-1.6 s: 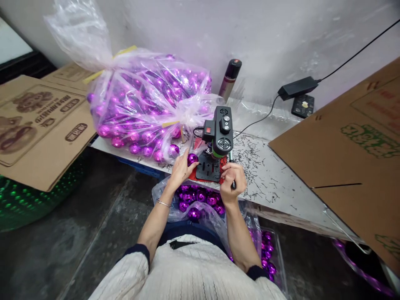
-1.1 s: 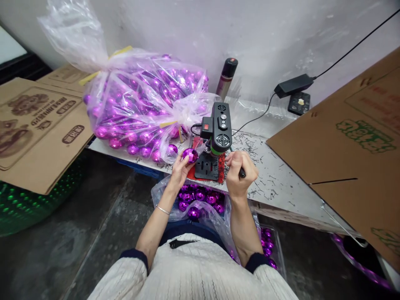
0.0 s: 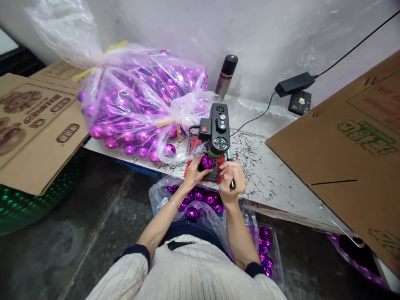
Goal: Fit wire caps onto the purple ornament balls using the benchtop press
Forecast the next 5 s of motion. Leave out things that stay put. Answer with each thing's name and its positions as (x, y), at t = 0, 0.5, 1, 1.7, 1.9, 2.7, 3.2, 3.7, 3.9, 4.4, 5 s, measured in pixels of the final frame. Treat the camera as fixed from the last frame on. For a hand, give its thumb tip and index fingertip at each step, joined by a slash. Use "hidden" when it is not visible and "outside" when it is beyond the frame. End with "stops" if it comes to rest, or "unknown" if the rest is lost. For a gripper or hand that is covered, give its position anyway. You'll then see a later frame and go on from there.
purple ornament ball: (208, 163) (208, 162) (208, 162) (199, 192) hidden hidden hidden hidden hidden hidden hidden
purple ornament ball: (170, 151) (170, 151) (170, 151) (170, 151) (170, 151) (176, 151) (178, 141) (203, 161) (205, 161) (208, 162) (208, 162)
black press lever handle: (233, 182) (227, 185) (226, 186) (233, 182) (232, 182) (230, 183) (231, 183) (240, 176) (238, 178) (232, 184) (227, 186)
right hand: (228, 170)/(219, 175) (223, 175)/(216, 178) (224, 176)/(216, 177) (230, 167)/(221, 176) (228, 169)/(220, 177) (227, 171)/(219, 178) (228, 169)/(220, 176) (233, 160)/(225, 169) (232, 162)/(225, 171) (227, 170)/(220, 176) (224, 176)/(216, 178)

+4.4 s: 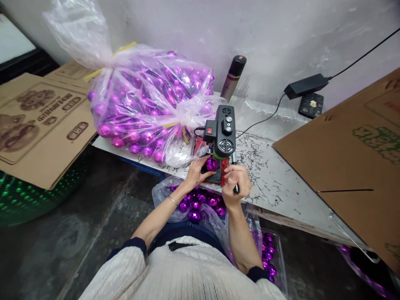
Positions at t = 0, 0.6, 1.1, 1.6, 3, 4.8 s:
purple ornament ball: (212, 164) (212, 164) (212, 164) (206, 181) hidden hidden
black press lever handle: (236, 187) (230, 189) (229, 188) (239, 187) (243, 178) (241, 174)
open clear bag of purple balls: (200, 206) (200, 206) (200, 206) (200, 206) (199, 204) (196, 214)
left hand: (215, 173)/(210, 157) (215, 173)/(211, 158) (215, 171)/(211, 157) (209, 192)/(205, 172) (196, 225)/(199, 211) (159, 244)/(165, 242)
right hand: (231, 173)/(224, 179) (228, 179)/(220, 181) (226, 179)/(219, 181) (236, 169)/(226, 178) (232, 172)/(233, 158) unknown

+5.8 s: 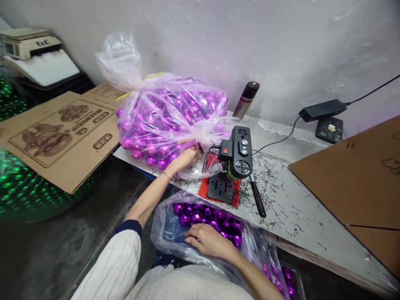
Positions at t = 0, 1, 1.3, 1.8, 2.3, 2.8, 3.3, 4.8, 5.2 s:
purple ornament ball: hidden (197, 157) (208, 202) (211, 183) (220, 181) (223, 180) (223, 181) hidden hidden
black press lever handle: (258, 199) (258, 199) (258, 199) (258, 199) (258, 199) (259, 203) (246, 211) (254, 211) (254, 211)
left hand: (197, 155)/(201, 152) (199, 166)/(199, 150) (204, 212)/(206, 195) (215, 187)/(209, 175) (224, 188)/(219, 173) (227, 188)/(220, 173) (227, 189)/(220, 174) (205, 173)/(201, 166) (207, 158)/(201, 152)
right hand: (186, 240)/(184, 241) (190, 233)/(185, 232) (205, 207)/(209, 193) (217, 211)/(220, 198) (222, 224)/(217, 216) (242, 200)/(253, 188) (242, 201)/(235, 203) (249, 193)/(241, 203) (249, 194)/(240, 203)

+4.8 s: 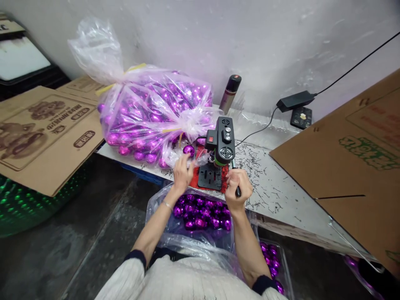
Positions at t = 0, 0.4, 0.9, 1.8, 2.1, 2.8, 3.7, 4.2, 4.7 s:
purple ornament ball: (189, 151) (190, 150) (208, 170) (214, 172) (213, 171) (212, 172) (209, 183) hidden hidden
left hand: (194, 164)/(191, 158) (195, 150)/(189, 145) (211, 176)/(205, 165) (217, 179)/(211, 165) (216, 178)/(210, 164) (217, 179)/(210, 164) (215, 194)/(209, 175) (194, 143)/(196, 141) (199, 142)/(198, 142)
right hand: (233, 175)/(226, 185) (233, 176)/(226, 185) (234, 175)/(225, 183) (232, 177)/(225, 185) (230, 180)/(224, 186) (228, 184)/(222, 187) (239, 170)/(231, 182) (234, 177)/(225, 185) (232, 178)/(224, 186)

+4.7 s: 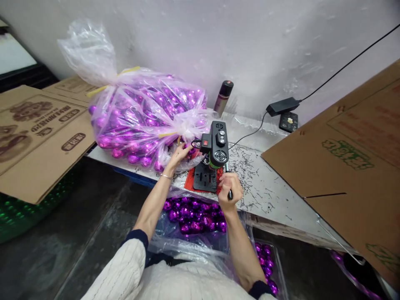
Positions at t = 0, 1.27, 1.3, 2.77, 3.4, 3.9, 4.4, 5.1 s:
purple ornament ball: (187, 147) (191, 173) (190, 173) hidden hidden hidden hidden hidden
purple ornament ball: hidden hidden hidden hidden hidden (178, 153) (176, 149) (202, 172)
black press lever handle: (230, 193) (231, 193) (230, 194) (234, 181) stops
large tied bag of purple balls: (149, 117) (149, 117) (149, 117) (151, 113) (152, 106) (152, 114) stops
left hand: (194, 145)/(193, 145) (185, 168)/(193, 170) (185, 168)/(193, 171) (166, 150)/(164, 142) (161, 122)/(159, 108) (171, 151)/(179, 141) (182, 151)/(179, 141) (206, 177)/(199, 166)
right hand: (227, 180)/(219, 188) (226, 179)/(219, 185) (226, 179)/(219, 184) (292, 226)/(287, 216) (169, 227)/(165, 222) (175, 225)/(172, 222) (178, 228)/(174, 226) (185, 227)/(181, 225)

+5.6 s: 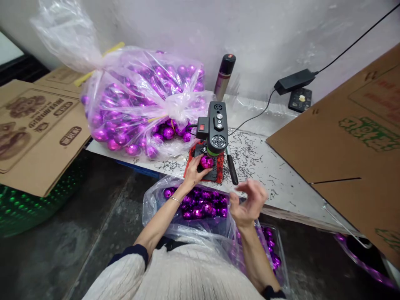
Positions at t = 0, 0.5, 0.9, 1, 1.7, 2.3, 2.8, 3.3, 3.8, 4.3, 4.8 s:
purple ornament ball: hidden hidden hidden hidden hidden (179, 146) (192, 170) (195, 165) (202, 162) (208, 162) (208, 163)
black press lever handle: (233, 170) (226, 185) (220, 185) (227, 184) (231, 183) (230, 183) (230, 184) (229, 185) (229, 185) (229, 185) (225, 186)
left hand: (211, 169)/(205, 155) (212, 169)/(206, 155) (212, 169)/(206, 155) (212, 169)/(206, 155) (187, 136)/(183, 133) (175, 146)/(179, 145) (187, 166)/(192, 160) (198, 165)/(194, 155) (207, 169)/(201, 155) (211, 170)/(205, 155) (211, 171)/(205, 155)
right hand: (228, 193)/(244, 183) (221, 178)/(216, 180) (219, 179)/(214, 182) (223, 177)/(217, 181) (226, 169)/(220, 178) (224, 171)/(219, 178) (223, 171)/(218, 179) (223, 171)/(218, 179) (223, 172)/(217, 178) (223, 173)/(217, 178) (221, 178)/(215, 179)

